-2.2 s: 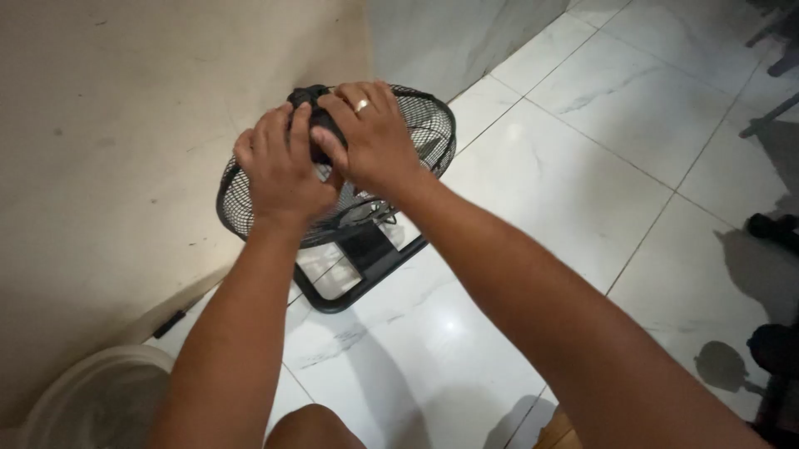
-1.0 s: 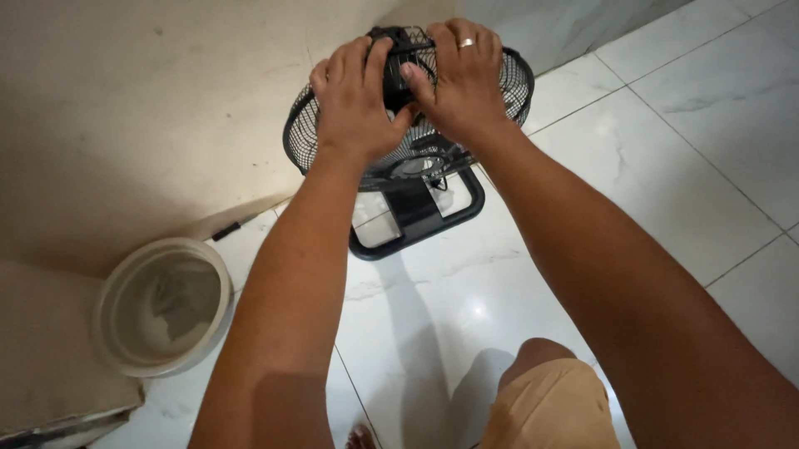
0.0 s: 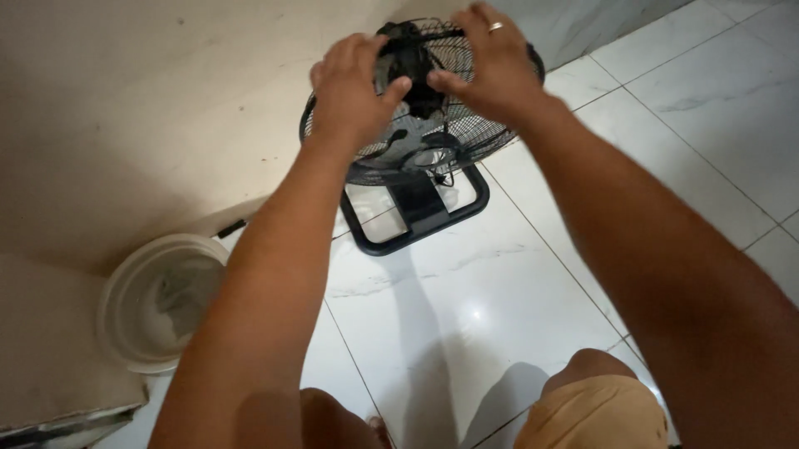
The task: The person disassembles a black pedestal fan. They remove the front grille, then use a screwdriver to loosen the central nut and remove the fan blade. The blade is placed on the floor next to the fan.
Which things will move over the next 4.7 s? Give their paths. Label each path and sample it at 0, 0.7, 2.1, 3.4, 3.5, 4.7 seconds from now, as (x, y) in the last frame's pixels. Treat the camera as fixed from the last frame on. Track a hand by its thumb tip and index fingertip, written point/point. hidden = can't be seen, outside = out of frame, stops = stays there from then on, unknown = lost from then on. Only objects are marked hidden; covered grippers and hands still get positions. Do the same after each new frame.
black pedestal fan: (418, 125) (423, 112) (446, 115) (446, 109) stops
black wire front grille: (424, 143) (426, 136) (452, 125) (449, 123) (449, 123) (454, 120)
left hand: (406, 86)/(381, 37) (369, 54)/(348, 50) (494, 61)/(466, 5) (493, 53)/outside (493, 52)/outside (495, 51)/outside
right hand: (433, 78)/(460, 13) (440, 89)/(471, 22) (523, 98)/(562, 34) (544, 102)/(569, 75) (543, 102)/(569, 75) (542, 106)/(577, 73)

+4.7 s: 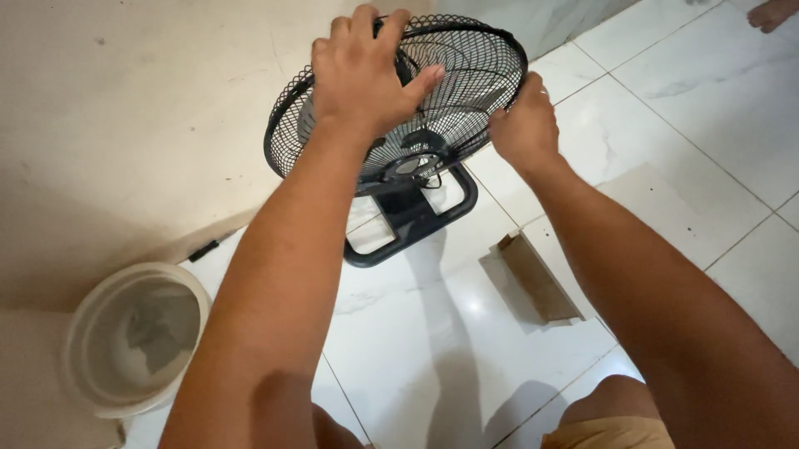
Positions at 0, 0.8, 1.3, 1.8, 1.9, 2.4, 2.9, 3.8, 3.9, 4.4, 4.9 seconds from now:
black pedestal fan: (402, 127) (389, 143) (389, 143) (389, 143) (389, 143) (389, 143) (389, 143) (389, 143) (389, 143) (373, 136) (380, 135)
black wire front grille: (407, 143) (400, 164) (400, 164) (400, 164) (400, 164) (400, 164) (400, 164) (400, 164) (400, 164) (380, 163) (391, 163)
white wooden stool: (599, 249) (599, 249) (612, 235) (497, 299) (477, 313) (487, 328) (464, 412) (471, 387) stops
left hand: (438, 74)/(401, 13) (532, 229)/(515, 205) (533, 252)/(510, 227) (427, 305)/(413, 274) (404, 309)/(391, 280) (462, 325)/(440, 273) (442, 399)/(432, 335) (445, 334)/(439, 306) (437, 256)/(441, 242) (457, 216)/(440, 154) (376, 104)/(343, 31)
right hand: (498, 120)/(530, 84) (557, 212)/(569, 176) (545, 272)/(559, 233) (511, 271)/(517, 238) (496, 283)/(499, 235) (487, 300)/(492, 249) (476, 367)/(487, 332) (459, 338)/(460, 320) (448, 253)/(444, 236) (400, 126)/(389, 38) (391, 131)/(384, 34)

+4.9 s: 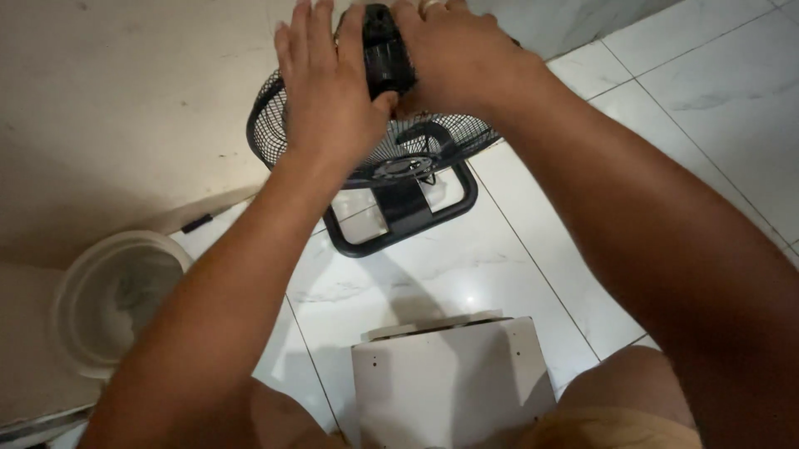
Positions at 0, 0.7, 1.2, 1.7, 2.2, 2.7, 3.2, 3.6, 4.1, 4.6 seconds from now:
black pedestal fan: (393, 118) (379, 125) (390, 131) (380, 145) (380, 146) (383, 136) (386, 128) (381, 134) (390, 147) (389, 157)
black wire front grille: (399, 152) (386, 156) (399, 164) (387, 178) (384, 181) (387, 171) (395, 162) (385, 167) (354, 176) (367, 185)
white wooden stool: (449, 380) (449, 380) (449, 380) (449, 380) (471, 355) (433, 417) (450, 430) stops
left hand: (387, 87)/(354, 1) (449, 289)/(432, 244) (387, 114)/(372, 31) (382, 120)/(373, 44) (465, 332)/(445, 334) (465, 334)/(445, 318) (389, 132)/(340, 47) (370, 146)/(342, 27) (323, 96)/(339, 9) (373, 44)/(261, 15)
right hand: (403, 117)/(406, 6) (394, 123)/(390, 19) (413, 137)/(411, 49) (414, 147)/(399, 63) (412, 163)/(407, 72) (412, 142)/(406, 50) (403, 123)/(395, 40) (400, 139)/(392, 40) (336, 105)/(398, 48) (375, 73)/(372, 71)

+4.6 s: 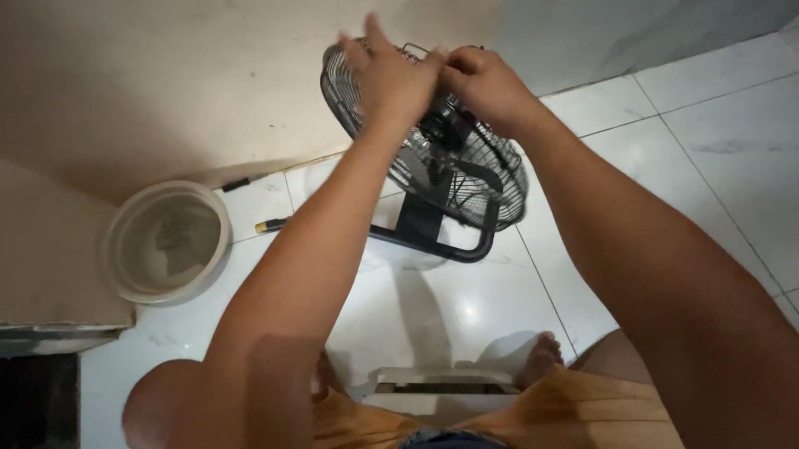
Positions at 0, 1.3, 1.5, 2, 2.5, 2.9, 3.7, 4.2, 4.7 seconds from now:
black pedestal fan: (431, 150) (446, 165) (447, 167) (441, 166) (440, 160) (432, 146) (445, 146) (443, 150) (443, 158)
black wire front grille: (409, 168) (414, 181) (415, 183) (408, 181) (415, 184) (420, 177) (441, 171) (441, 172) (441, 177)
black power cord: hidden (505, 162) (542, 136) (527, 222) (554, 254) stops
left hand: (441, 47)/(355, 12) (425, 74)/(422, 46) (427, 76)/(425, 46) (420, 73)/(422, 39) (411, 59)/(401, 42) (431, 61)/(399, 60) (434, 48)/(411, 76) (452, 52)/(425, 76) (449, 69)/(423, 92)
right hand: (438, 71)/(435, 69) (473, 131)/(481, 130) (561, 46)/(558, 52) (491, 193)/(501, 193) (466, 130)/(471, 133) (483, 119)/(476, 109) (534, 142)/(537, 102) (548, 88)/(548, 100) (548, 122)/(553, 132)

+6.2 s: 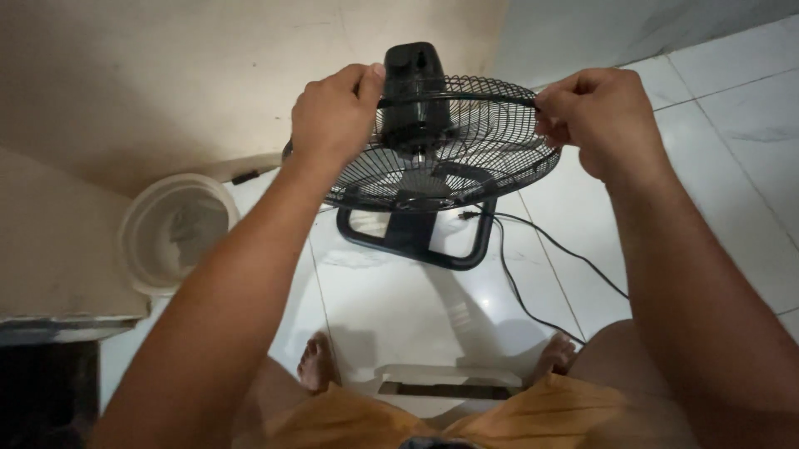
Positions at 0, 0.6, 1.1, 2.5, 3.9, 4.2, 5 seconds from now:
black pedestal fan: (418, 150) (420, 152) (415, 154) (400, 153) (410, 151) (414, 143) (416, 134)
black wire front grille: (422, 172) (424, 167) (419, 176) (406, 173) (410, 169) (419, 160) (417, 168)
left hand: (381, 71)/(375, 88) (407, 71)/(393, 97) (393, 69)/(380, 85) (319, 139)/(281, 143) (265, 126)/(279, 142) (281, 155)/(301, 157) (308, 183)/(316, 170)
right hand: (544, 98)/(545, 106) (540, 85)/(546, 68) (503, 81)/(509, 76) (476, 108)/(490, 84) (545, 123)/(533, 121) (543, 147)/(520, 151) (528, 170)/(516, 166)

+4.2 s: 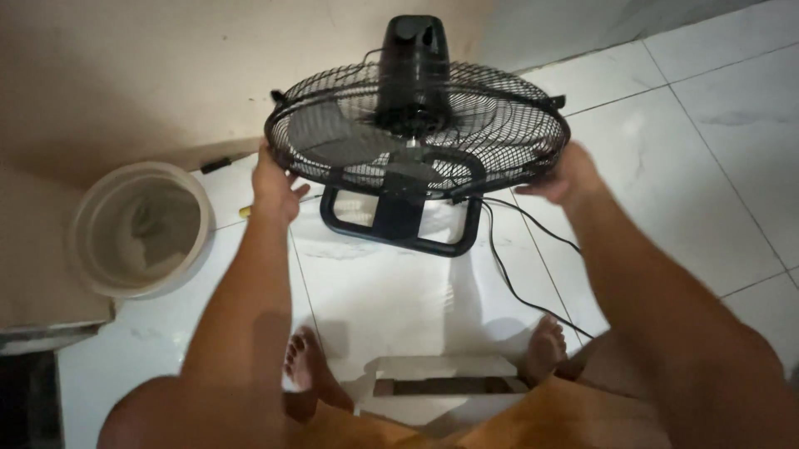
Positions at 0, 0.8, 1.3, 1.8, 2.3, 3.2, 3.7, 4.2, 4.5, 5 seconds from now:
black wire front grille: (417, 150) (413, 156) (419, 153) (419, 163) (419, 164) (427, 200) (436, 193) (471, 198) (454, 219) (473, 222)
left hand: (266, 143)/(287, 143) (295, 171)/(304, 157) (300, 172)/(307, 160) (281, 173)/(305, 161) (283, 176)/(303, 165) (284, 179)/(311, 183) (287, 194)/(313, 198) (383, 199)/(386, 200) (369, 208)/(374, 208) (378, 195)/(390, 203)
right hand: (549, 137)/(524, 140) (530, 160)/(517, 155) (530, 168)/(519, 159) (522, 148)/(521, 154) (525, 155)/(521, 157) (544, 142)/(517, 156) (591, 107)/(582, 114) (574, 142)/(566, 140) (504, 208)/(529, 202) (496, 255)/(493, 234)

